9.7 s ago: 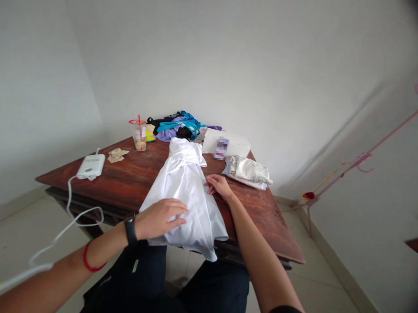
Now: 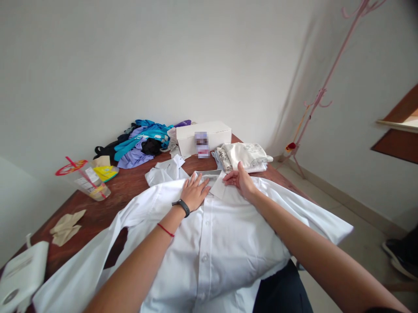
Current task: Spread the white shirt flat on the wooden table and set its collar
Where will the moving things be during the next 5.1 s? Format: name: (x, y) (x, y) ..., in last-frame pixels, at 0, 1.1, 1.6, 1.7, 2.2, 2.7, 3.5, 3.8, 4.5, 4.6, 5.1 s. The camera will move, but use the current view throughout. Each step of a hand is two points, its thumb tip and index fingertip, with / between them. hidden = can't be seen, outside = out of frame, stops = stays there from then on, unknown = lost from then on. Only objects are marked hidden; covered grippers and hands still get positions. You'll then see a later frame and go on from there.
left hand: (209, 187)/(209, 180) (209, 188)/(209, 181) (189, 180)/(187, 173) (192, 182)/(188, 175) (195, 190)/(188, 192) (198, 183)/(192, 175) (185, 184)/(184, 181) (186, 187)/(184, 185) (162, 219)/(161, 224) (155, 229)/(157, 228) (129, 169)/(128, 171)
right hand: (238, 161)/(228, 179) (228, 168)/(228, 181) (228, 168)/(228, 181) (228, 169)/(227, 181) (226, 171)/(226, 184) (229, 169)/(227, 183) (224, 181)/(221, 167) (223, 180)/(224, 177) (232, 167)/(233, 165) stops

